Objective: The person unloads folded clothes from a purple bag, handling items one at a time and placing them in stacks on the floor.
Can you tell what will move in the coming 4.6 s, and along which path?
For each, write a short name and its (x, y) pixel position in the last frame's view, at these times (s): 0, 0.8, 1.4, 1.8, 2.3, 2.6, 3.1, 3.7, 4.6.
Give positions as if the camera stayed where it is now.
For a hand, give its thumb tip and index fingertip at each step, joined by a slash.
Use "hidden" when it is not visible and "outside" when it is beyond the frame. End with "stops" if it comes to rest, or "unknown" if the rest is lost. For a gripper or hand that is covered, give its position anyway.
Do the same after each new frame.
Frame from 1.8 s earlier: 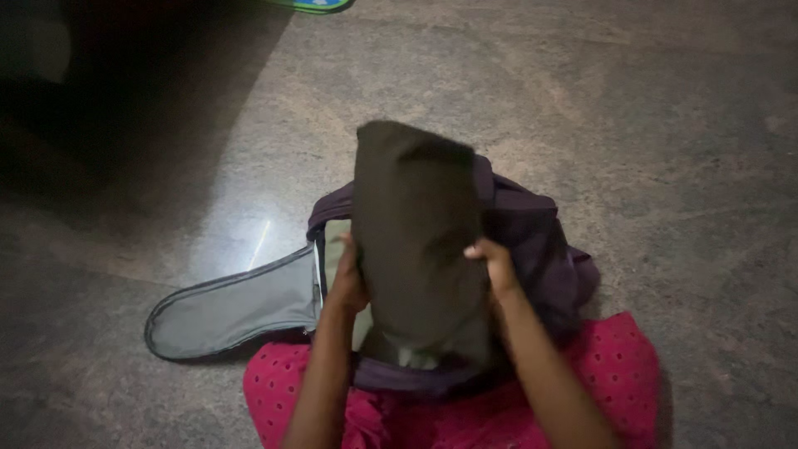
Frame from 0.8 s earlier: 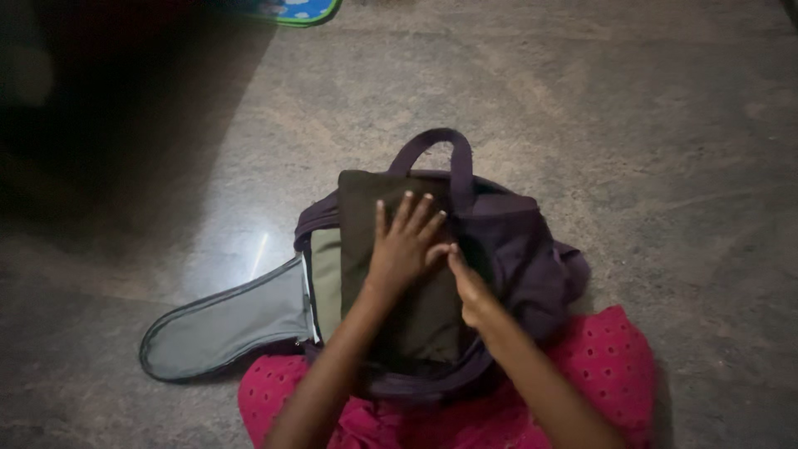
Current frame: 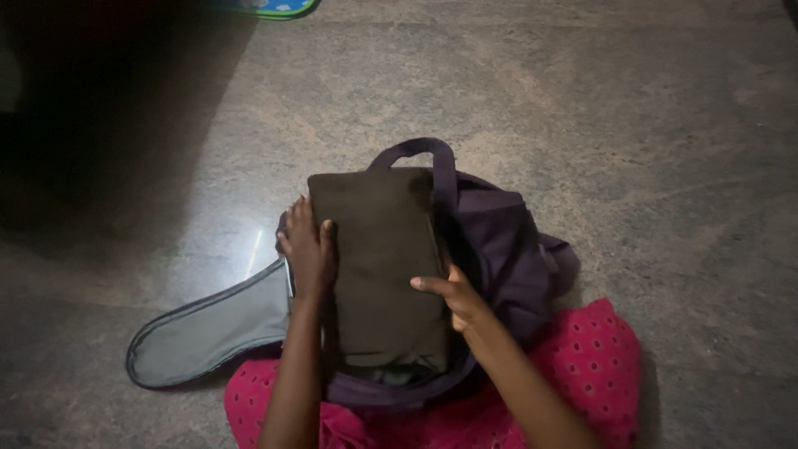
dark brown folded garment: (379, 268) (505, 212) (609, 199) (601, 227) (603, 229) (611, 244) stops
light green trousers: (371, 283) (371, 283) (371, 283) (371, 283) (371, 283) (371, 283) (371, 283) (371, 283) (404, 274)
left hand: (330, 220)/(308, 196) (406, 273)/(402, 237) (418, 273)/(411, 244) (393, 266)/(378, 255) (398, 253)/(381, 247) (400, 255)/(385, 246) (390, 252)/(396, 237) (313, 287)/(302, 285) (392, 279)/(385, 267)
right hand: (415, 284)/(426, 246) (548, 253)/(529, 232) (627, 223)/(615, 217) (607, 250)/(598, 244) (607, 237)/(656, 229) (574, 237)/(603, 220) (577, 234)/(602, 222) (472, 241)/(481, 216) (389, 315)/(399, 246)

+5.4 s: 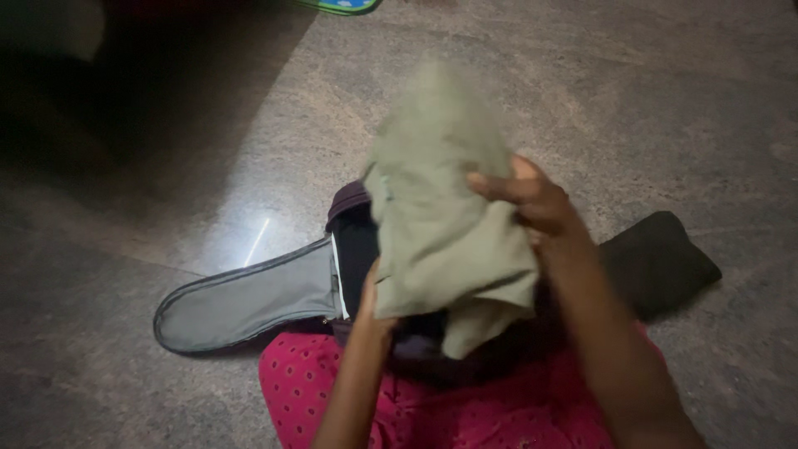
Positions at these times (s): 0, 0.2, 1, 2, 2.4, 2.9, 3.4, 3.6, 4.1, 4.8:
light green trousers: (446, 212) (393, 199) (449, 225) (413, 208) (417, 211) (421, 213) (420, 216) (422, 216) (451, 213) (414, 221)
left hand: (384, 248)/(400, 241) (372, 241)/(398, 231) (358, 228)/(403, 224) (352, 265)/(355, 253) (357, 256)/(370, 248) (350, 252)/(372, 246) (356, 253)/(370, 244) (353, 252)/(367, 239) (367, 252)/(365, 235) (356, 232)/(371, 221)
right hand: (476, 175)/(457, 156) (425, 162)/(397, 136) (511, 213)/(507, 196) (469, 205)/(477, 176) (445, 226)/(447, 194) (391, 268)/(404, 198) (436, 228)/(420, 194) (476, 218)/(463, 186) (550, 189)/(534, 162) (427, 236)/(415, 198)

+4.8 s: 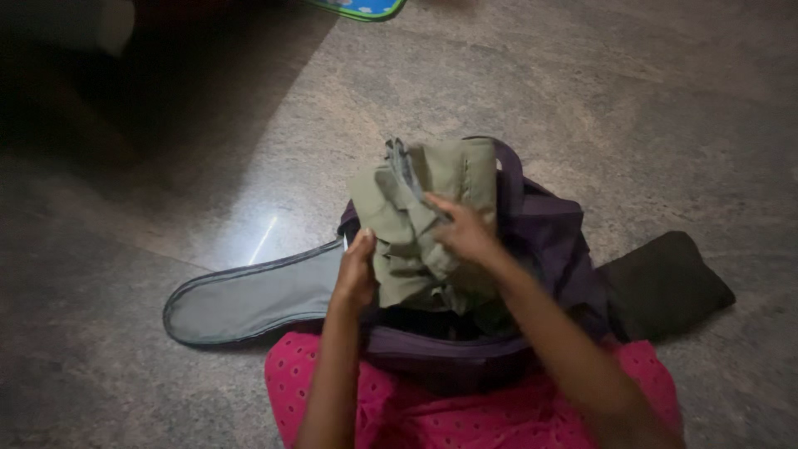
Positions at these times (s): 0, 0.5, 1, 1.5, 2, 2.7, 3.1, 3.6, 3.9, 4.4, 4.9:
light green trousers: (426, 224) (438, 221) (434, 226) (435, 207) (446, 233) (460, 221) (474, 217) (430, 215) (430, 220) (423, 219) (425, 214)
left hand: (369, 232)/(384, 222) (399, 227)/(407, 221) (406, 237)/(391, 210) (274, 234)/(280, 209) (311, 225)/(274, 224) (333, 181)/(317, 162) (438, 219)/(418, 181) (492, 280)/(500, 253) (383, 241)/(384, 229) (366, 212)/(326, 193) (475, 202)/(460, 180)
right hand: (440, 240)/(429, 202) (411, 253)/(429, 190) (453, 241)/(435, 204) (589, 182)/(575, 155) (571, 206)/(564, 195) (591, 214)/(590, 206) (600, 212)/(599, 195) (465, 218)/(473, 182) (435, 243)/(465, 191) (488, 219)/(511, 199) (487, 233)/(495, 223)

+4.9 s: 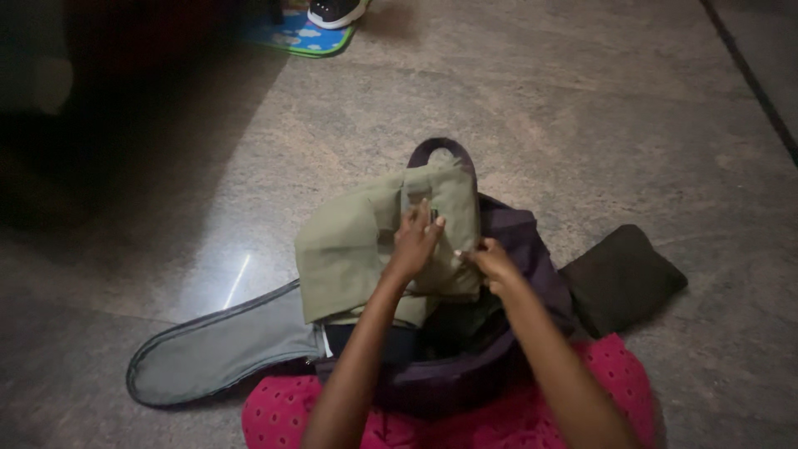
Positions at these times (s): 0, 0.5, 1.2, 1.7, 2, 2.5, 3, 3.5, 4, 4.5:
light green trousers: (393, 239) (417, 252) (406, 265) (398, 272) (406, 244) (438, 252) (437, 252) (382, 228) (389, 250) (388, 256)
left hand: (439, 224)/(422, 203) (398, 215)/(430, 211) (343, 195)/(361, 200) (381, 253)/(351, 239) (410, 250)/(402, 203) (445, 278)/(444, 236) (367, 299)/(367, 256) (346, 277)/(350, 265) (371, 304)/(355, 291) (392, 250)/(380, 215)
right hand: (455, 251)/(462, 240) (412, 260)/(439, 215) (386, 334)/(384, 274) (399, 273)/(389, 254) (427, 255)/(424, 170) (460, 270)/(448, 218) (479, 258)/(478, 209) (457, 235)/(450, 232) (438, 263)/(435, 227) (394, 257)/(394, 220)

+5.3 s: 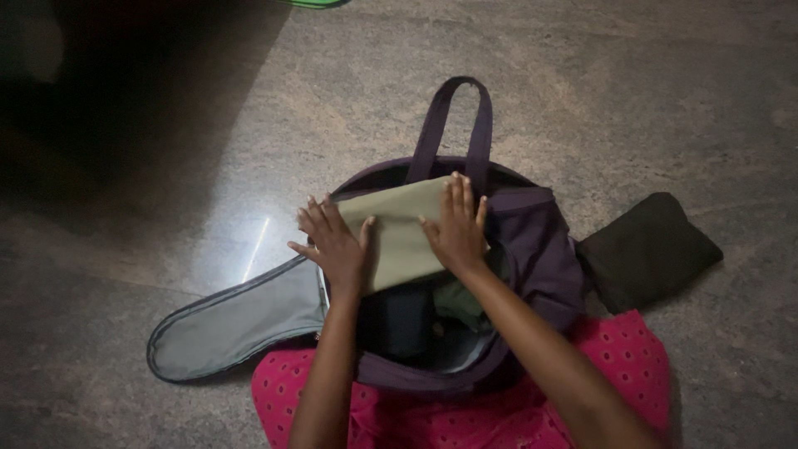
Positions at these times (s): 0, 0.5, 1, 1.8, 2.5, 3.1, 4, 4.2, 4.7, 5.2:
light green trousers: (397, 234) (397, 234) (393, 233) (392, 243) (351, 307) (364, 305) (425, 283) (460, 277) (585, 249) (648, 219)
left hand: (374, 219)/(324, 198) (421, 237)/(399, 201) (365, 220)/(299, 217) (361, 250)/(313, 242) (374, 261)/(366, 252) (330, 304)/(352, 236) (408, 260)/(437, 247) (443, 245)/(466, 244) (502, 261)/(507, 223) (507, 293)/(507, 274)
right hand: (422, 217)/(449, 180) (409, 246)/(405, 213) (446, 218)/(475, 191) (448, 243)/(448, 230) (404, 407)/(384, 374) (336, 360)/(314, 300) (489, 264)/(477, 245) (530, 265)/(498, 263) (645, 245)/(607, 234) (696, 227)/(671, 222)

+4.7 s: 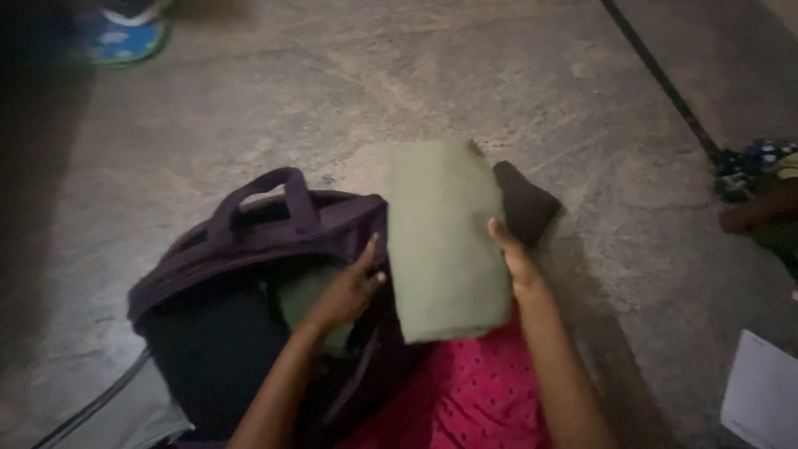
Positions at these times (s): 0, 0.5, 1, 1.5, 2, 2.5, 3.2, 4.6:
light green trousers: (449, 241) (511, 193) (501, 218) (495, 217) (502, 210) stops
left hand: (377, 275)/(374, 236) (392, 303)/(393, 283) (391, 301)/(391, 281) (416, 285)/(419, 255) (510, 262)/(511, 229) (504, 264)/(512, 240) (505, 278)/(496, 251) (526, 276)/(506, 242)
right hand: (495, 222)/(470, 219) (547, 189)/(533, 188) (519, 213)/(525, 229) (537, 203)/(524, 199) (532, 205)/(551, 184) (547, 183)/(571, 159) (469, 230)/(462, 212) (483, 192)/(492, 162)

